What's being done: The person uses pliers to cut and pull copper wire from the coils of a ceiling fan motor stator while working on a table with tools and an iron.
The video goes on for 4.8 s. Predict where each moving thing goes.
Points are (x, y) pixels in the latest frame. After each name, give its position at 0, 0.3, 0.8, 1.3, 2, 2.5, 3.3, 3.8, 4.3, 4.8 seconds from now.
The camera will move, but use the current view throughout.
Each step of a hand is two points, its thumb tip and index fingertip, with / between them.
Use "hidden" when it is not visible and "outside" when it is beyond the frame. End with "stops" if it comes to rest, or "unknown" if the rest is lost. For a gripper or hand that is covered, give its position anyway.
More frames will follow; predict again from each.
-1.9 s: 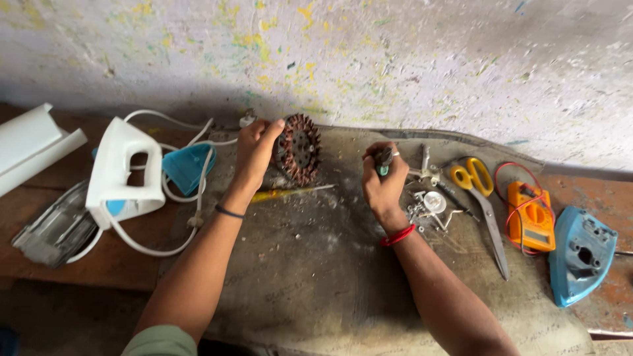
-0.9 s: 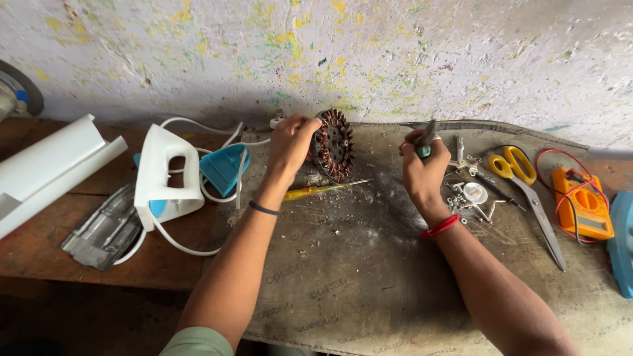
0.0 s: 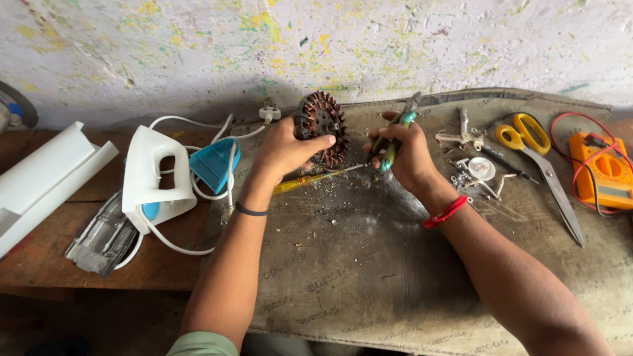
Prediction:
copper-wound fan motor stator: (322, 130) (320, 129) (320, 128) (321, 125) (297, 96) (294, 98) (301, 98) (312, 100) (314, 101) (332, 136)
green-handled cutting pliers: (398, 131) (394, 132) (382, 137) (378, 140) (375, 130) (353, 144) (352, 155) (357, 159) (359, 160) (353, 179)
left hand: (331, 142)/(316, 135) (323, 139)/(315, 137) (328, 137)/(312, 124) (327, 137)/(321, 129) (291, 116)/(294, 101) (293, 121)/(284, 107) (303, 126)/(295, 115) (308, 124)/(306, 109) (311, 126)/(308, 108) (310, 132)/(314, 107)
right hand: (386, 132)/(386, 114) (379, 135)/(381, 118) (364, 149)/(368, 127) (365, 152)/(368, 129) (373, 125)/(360, 126) (369, 175)/(350, 151) (369, 177)/(356, 172) (373, 180)/(368, 185) (376, 178)/(369, 183) (372, 193)/(359, 194)

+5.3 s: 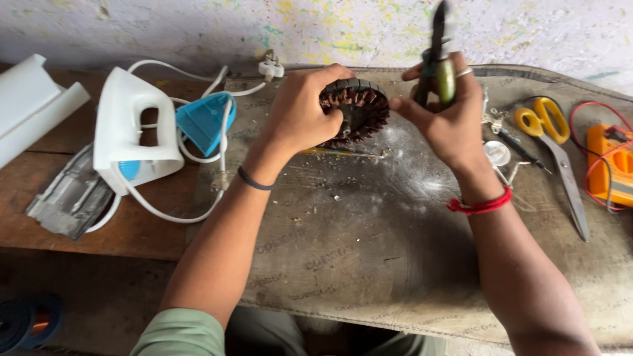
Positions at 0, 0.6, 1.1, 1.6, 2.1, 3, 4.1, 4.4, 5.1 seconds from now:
copper-wound fan motor stator: (351, 113) (366, 96) (367, 93) (339, 98) (344, 97) (341, 99) (346, 97) (344, 96) (333, 90)
green-handled cutting pliers: (437, 64) (419, 71) (443, 66) (414, 96) (379, 121) (366, 121) (360, 116) (360, 113) (380, 119)
left hand: (332, 106)/(349, 81) (339, 114)/(339, 64) (347, 93)/(348, 75) (324, 82)/(315, 48) (331, 68)/(318, 38) (330, 61)/(321, 47) (328, 62)/(324, 51) (326, 62)/(326, 48) (312, 54)/(309, 42)
right hand: (393, 98)/(417, 69) (395, 102)/(414, 84) (426, 87)/(424, 69) (414, 121)/(398, 94) (392, 148)/(379, 143) (376, 142)/(367, 149) (347, 151)/(360, 159) (353, 149)/(362, 153) (394, 145)/(385, 151)

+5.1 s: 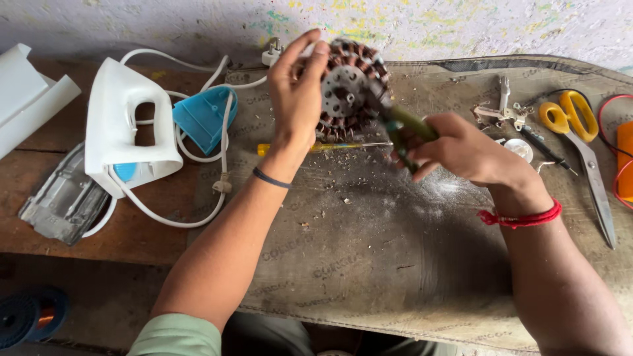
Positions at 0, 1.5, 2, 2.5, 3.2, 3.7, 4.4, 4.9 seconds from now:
copper-wound fan motor stator: (345, 90) (355, 95) (352, 95) (353, 95) (358, 97) (353, 94) stops
green-handled cutting pliers: (396, 123) (388, 122) (383, 118) stops
left hand: (323, 51)/(320, 37) (341, 60)/(345, 55) (339, 57)/(343, 52) (342, 58)/(346, 53) (340, 59)/(344, 54) (337, 62)/(340, 55) (343, 62)/(344, 53) (342, 61)/(345, 55)
right hand: (411, 150)/(401, 156) (402, 152)/(391, 150) (395, 150)/(385, 148) (387, 146)/(385, 153) (376, 149)/(389, 155) (404, 140)/(406, 146) (394, 134)/(383, 112) (393, 141)/(389, 144)

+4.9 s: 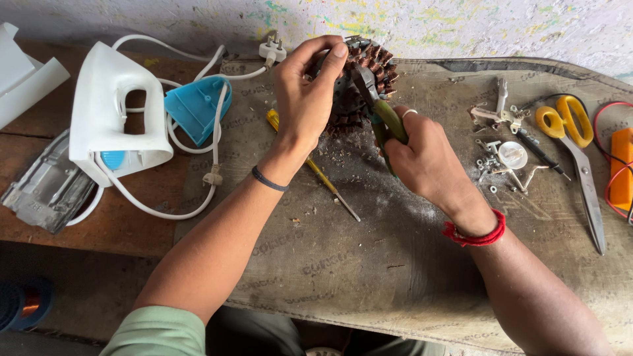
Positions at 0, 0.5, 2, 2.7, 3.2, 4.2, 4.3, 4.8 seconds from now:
green-handled cutting pliers: (382, 111) (382, 111) (382, 115) (381, 111) (380, 96) (385, 106) stops
right hand: (393, 136)/(388, 139) (363, 140)/(385, 157) (380, 143)/(376, 155) (370, 132)/(383, 151) (391, 106)/(401, 111) (394, 134)/(400, 140) (394, 134)/(402, 139) (376, 133)/(379, 148)

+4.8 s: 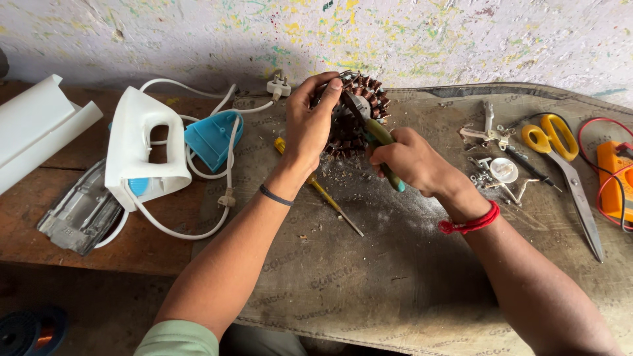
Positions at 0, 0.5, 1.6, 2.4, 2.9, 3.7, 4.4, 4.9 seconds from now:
copper-wound fan motor stator: (348, 115) (350, 113) (352, 116) (359, 117) (357, 117) (360, 117) (361, 117) (355, 118)
green-handled cutting pliers: (374, 132) (380, 132) (375, 131) (377, 132) (388, 134) (388, 134) (388, 136) (382, 136)
left hand: (338, 85)/(342, 80) (341, 86)/(343, 77) (341, 89)/(344, 79) (341, 90)/(345, 83) (344, 91)/(347, 82) (354, 91)/(356, 81) (353, 94)/(358, 86) (341, 90)/(345, 79)
right hand: (371, 154)/(375, 166) (386, 154)/(377, 161) (375, 163)/(385, 166) (394, 142)/(400, 151) (406, 158)/(407, 158) (400, 157)/(402, 165) (398, 160)/(406, 172) (369, 163)/(372, 150)

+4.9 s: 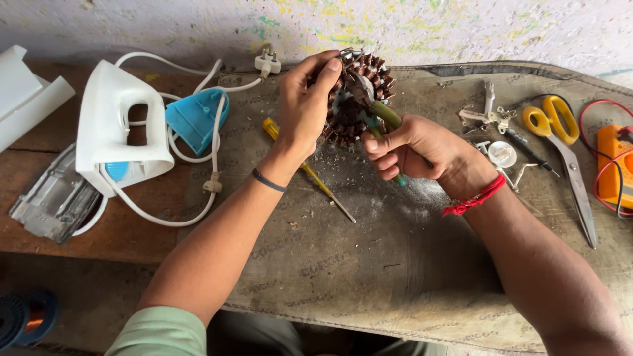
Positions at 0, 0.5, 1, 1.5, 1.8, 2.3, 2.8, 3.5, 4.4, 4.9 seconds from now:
left hand: (337, 65)/(341, 54) (343, 68)/(344, 57) (344, 67)/(344, 56) (341, 68)/(345, 59) (342, 69)/(344, 58) (337, 68)/(341, 60) (339, 69)/(344, 63) (348, 72)/(350, 61) (337, 64)/(342, 60) (340, 68)/(344, 66)
right hand: (367, 146)/(369, 132) (392, 145)/(379, 141) (388, 145)/(383, 151) (390, 153)/(379, 148) (387, 138)/(395, 157) (380, 142)/(385, 142) (411, 126)/(407, 124) (398, 144)/(408, 150) (387, 114)/(405, 117) (412, 123)/(409, 125)

